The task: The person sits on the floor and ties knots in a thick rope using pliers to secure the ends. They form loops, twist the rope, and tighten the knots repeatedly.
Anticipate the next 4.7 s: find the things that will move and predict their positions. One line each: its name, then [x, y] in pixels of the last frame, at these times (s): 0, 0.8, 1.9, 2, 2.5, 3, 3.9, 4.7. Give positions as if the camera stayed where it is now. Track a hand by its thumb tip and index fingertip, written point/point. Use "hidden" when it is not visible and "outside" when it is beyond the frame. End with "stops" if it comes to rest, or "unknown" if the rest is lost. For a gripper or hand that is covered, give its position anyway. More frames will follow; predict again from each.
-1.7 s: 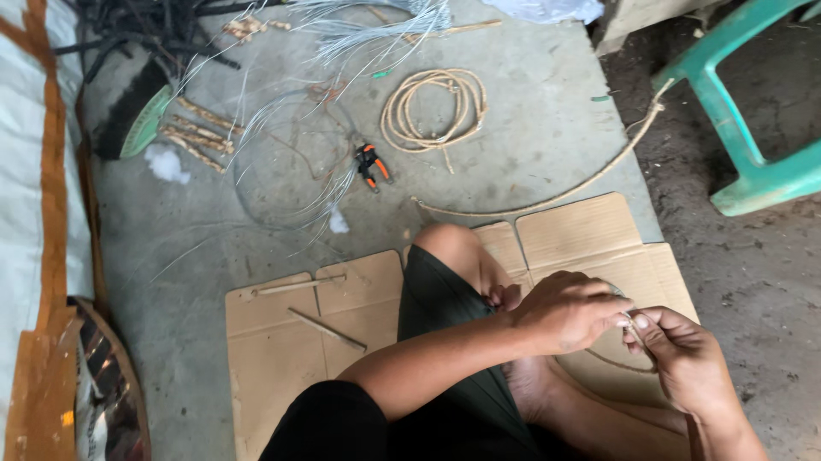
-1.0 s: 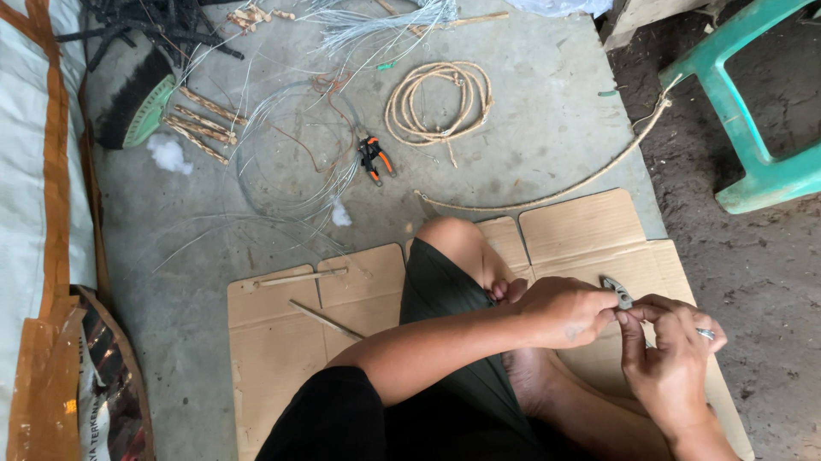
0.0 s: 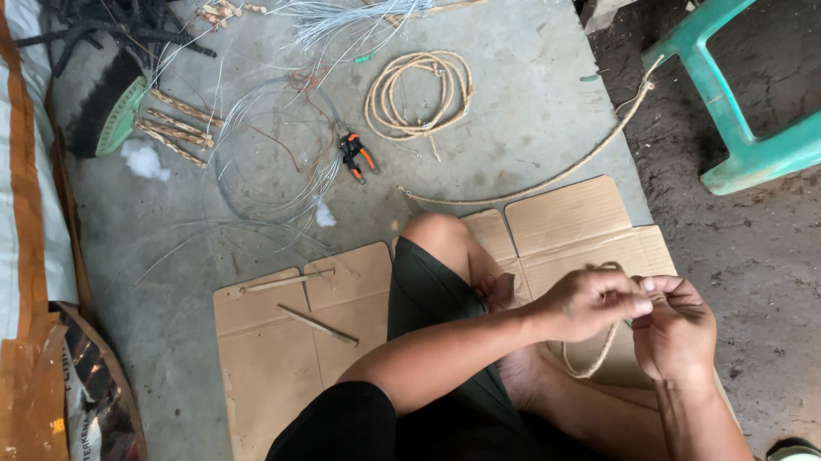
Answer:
tan rope loop with wire fastening: [595, 321] [593, 297] [591, 318] [602, 302] [600, 296] [621, 286] [605, 317] [611, 283]
left hand: [641, 307]/[633, 308] [602, 271]/[604, 262] [607, 267]/[607, 269] [596, 271]/[595, 270] [586, 278]/[588, 275] [601, 264]/[617, 244] [607, 268]/[610, 260] [609, 259]/[604, 258]
right hand: [654, 283]/[651, 282] [635, 273]/[638, 276] [622, 286]/[624, 284] [614, 293]/[618, 294] [603, 285]/[607, 282] [611, 272]/[615, 267] [617, 276]/[610, 271] [622, 273]/[621, 271]

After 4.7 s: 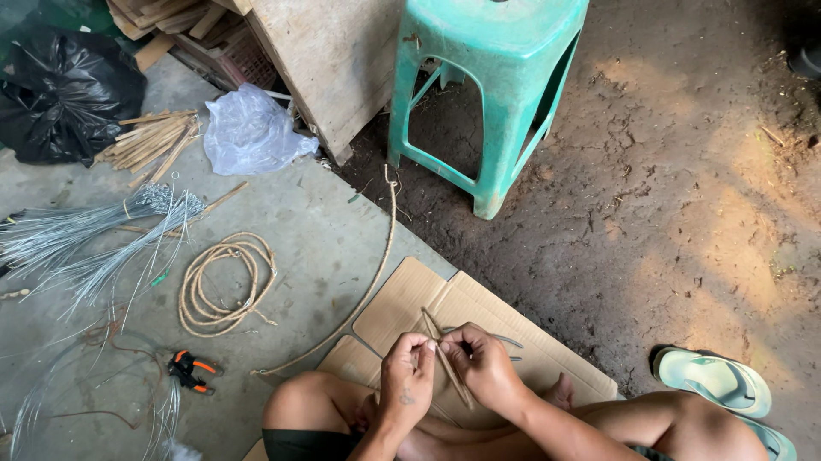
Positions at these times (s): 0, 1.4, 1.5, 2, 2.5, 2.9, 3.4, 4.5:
tan rope loop with wire fastening: [445, 359] [468, 333] [454, 326] [442, 356] [432, 303] [462, 294] [455, 293] [493, 314]
left hand: [431, 343]/[429, 344] [466, 361]/[469, 366] [465, 358]/[467, 362] [352, 299]/[357, 317] [363, 321]/[383, 325] [416, 341]/[429, 332] [379, 294]/[395, 322] [457, 347]/[478, 385]
right hand: [445, 347]/[445, 345] [493, 308]/[503, 324] [491, 302]/[499, 318] [478, 307]/[460, 317] [511, 292]/[482, 296] [532, 285]/[510, 286] [534, 278]/[506, 289] [508, 263]/[505, 264]

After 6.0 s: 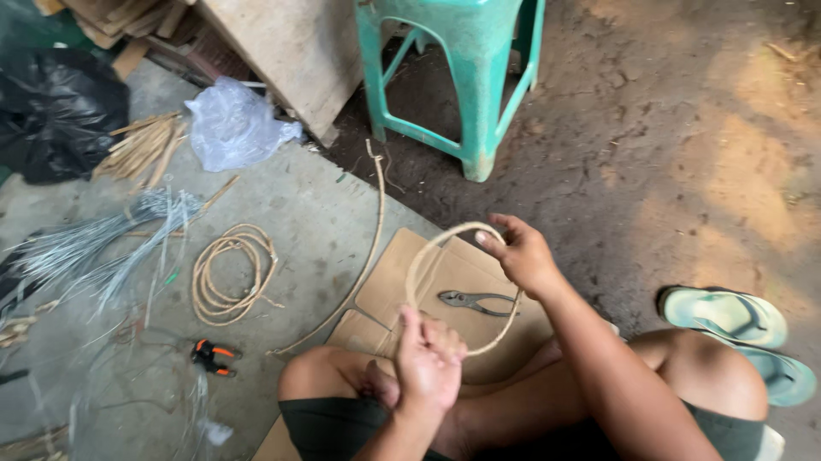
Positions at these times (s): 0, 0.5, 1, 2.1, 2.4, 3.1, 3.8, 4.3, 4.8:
tan rope loop with wire fastening: [464, 289] [463, 367] [436, 376] [412, 318] [412, 315] [407, 324] [432, 302] [419, 333] [410, 351]
left hand: [397, 308]/[424, 342] [404, 333]/[426, 358] [357, 384]/[376, 428] [342, 324]/[365, 343] [345, 323]/[367, 342] [332, 332]/[355, 350] [367, 309]/[388, 309] [378, 302]/[383, 311] [411, 303]/[407, 303]
right hand: [484, 232]/[489, 215] [489, 304]/[475, 318] [512, 345]/[493, 371] [447, 383]/[436, 376] [449, 380]/[436, 372] [460, 375]/[445, 374] [491, 276]/[471, 285] [470, 295]/[461, 313] [473, 303]/[453, 318]

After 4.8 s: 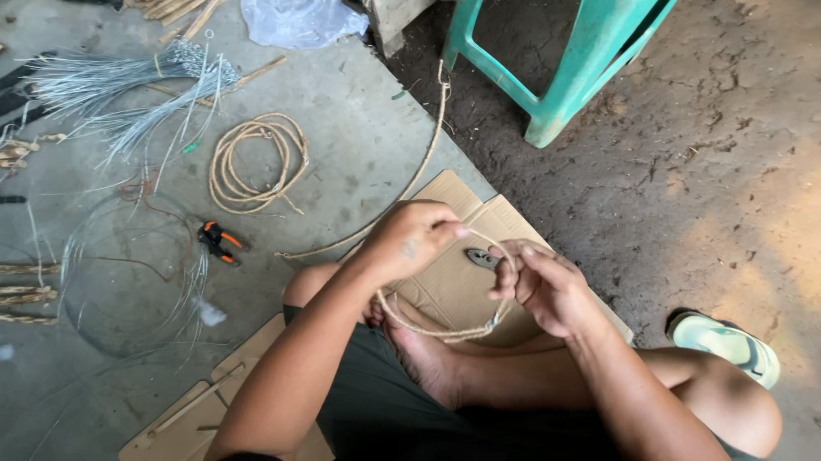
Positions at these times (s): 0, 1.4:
tan rope loop with wire fastening: [445, 280] [487, 206]
left hand: [463, 232]/[455, 230] [416, 185]/[430, 208]
right hand: [527, 250]/[501, 260] [489, 283]/[474, 265]

